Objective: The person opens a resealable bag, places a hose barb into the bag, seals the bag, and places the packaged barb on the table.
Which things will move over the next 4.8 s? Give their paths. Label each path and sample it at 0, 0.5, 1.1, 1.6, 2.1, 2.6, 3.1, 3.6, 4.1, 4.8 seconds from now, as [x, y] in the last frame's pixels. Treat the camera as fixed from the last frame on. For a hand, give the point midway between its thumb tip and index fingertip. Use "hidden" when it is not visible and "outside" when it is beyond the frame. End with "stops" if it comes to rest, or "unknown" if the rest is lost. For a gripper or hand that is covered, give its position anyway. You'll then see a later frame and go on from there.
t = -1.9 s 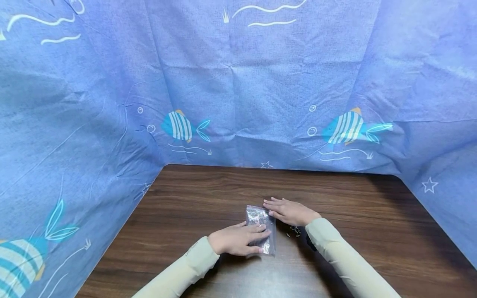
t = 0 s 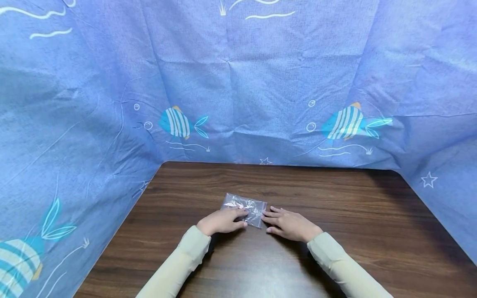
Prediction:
left hand: [248, 220] [251, 205] [258, 207] [258, 212] [259, 213] [258, 214] [258, 215] [257, 215] [256, 213] [252, 208]
right hand: [265, 225] [266, 213] [266, 208] [261, 209] [259, 210] [258, 211] [260, 212] [262, 212] [263, 212] [267, 212]

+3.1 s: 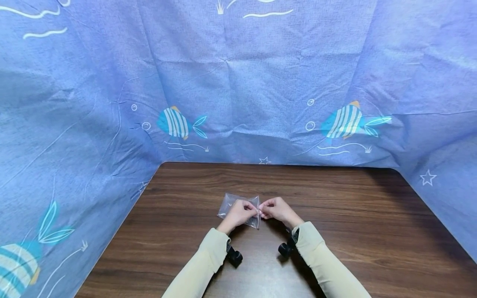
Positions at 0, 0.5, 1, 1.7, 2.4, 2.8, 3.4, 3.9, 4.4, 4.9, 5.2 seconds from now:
clear resealable plastic bag: [239, 209] [240, 209] [241, 209] [248, 209] [251, 211] [251, 215] [252, 213] stops
left hand: [257, 215] [257, 215] [255, 213] [251, 208] [246, 209] [245, 211] [248, 209] [255, 204] [261, 210] stops
right hand: [260, 212] [261, 212] [263, 212] [267, 212] [273, 211] [276, 211] [276, 211] [272, 210] [271, 210] [272, 207] [277, 204]

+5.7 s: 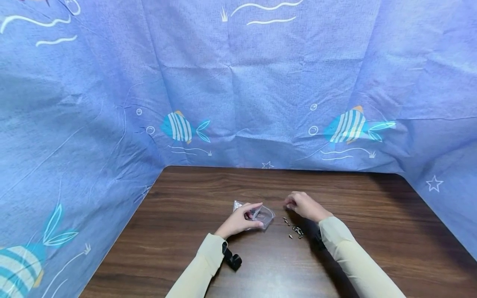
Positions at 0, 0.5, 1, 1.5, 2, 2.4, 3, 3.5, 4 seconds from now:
small metal hose barb: [284, 219] [284, 219] [284, 217] [284, 218] [283, 218] [283, 217] [280, 213] [275, 210] [270, 208]
right hand: [287, 207] [287, 216] [286, 220] [286, 220] [287, 219] [286, 218] [284, 214] [278, 211] [271, 211]

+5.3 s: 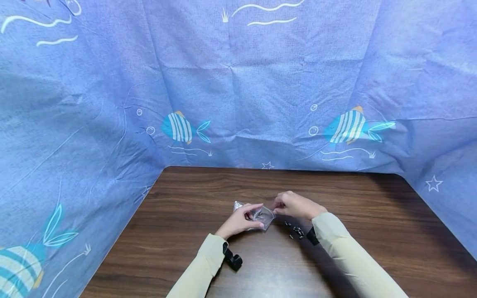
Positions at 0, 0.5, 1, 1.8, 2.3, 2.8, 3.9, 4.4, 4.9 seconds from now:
small metal hose barb: [289, 224] [289, 224] [289, 224] [289, 223] [287, 220] [281, 213] [268, 208] [266, 209] hidden
right hand: [275, 213] [285, 219] [289, 227] [291, 226] [289, 221] [284, 215] [270, 212] stops

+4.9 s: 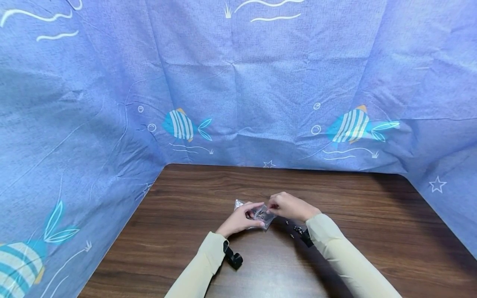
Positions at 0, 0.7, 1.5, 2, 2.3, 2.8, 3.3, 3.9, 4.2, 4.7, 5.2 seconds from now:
small metal hose barb: [288, 222] [288, 222] [285, 223] [286, 223] [287, 222] [286, 221] [283, 219] [276, 213] [272, 212] [269, 212] hidden
right hand: [269, 213] [278, 217] [285, 225] [287, 225] [287, 226] [287, 224] [285, 221] [277, 214] [273, 214] stops

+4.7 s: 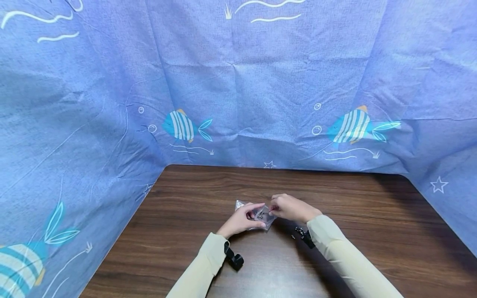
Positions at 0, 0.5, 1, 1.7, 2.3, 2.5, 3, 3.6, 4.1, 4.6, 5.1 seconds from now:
small metal hose barb: [296, 228] [296, 228] [296, 228] [296, 228] [295, 227] [295, 227] [294, 225] [286, 216] [280, 214] [275, 212] [272, 210]
right hand: [271, 215] [274, 216] [284, 221] [294, 229] [296, 229] [296, 229] [295, 227] [288, 218] [281, 215] [276, 214] [274, 214]

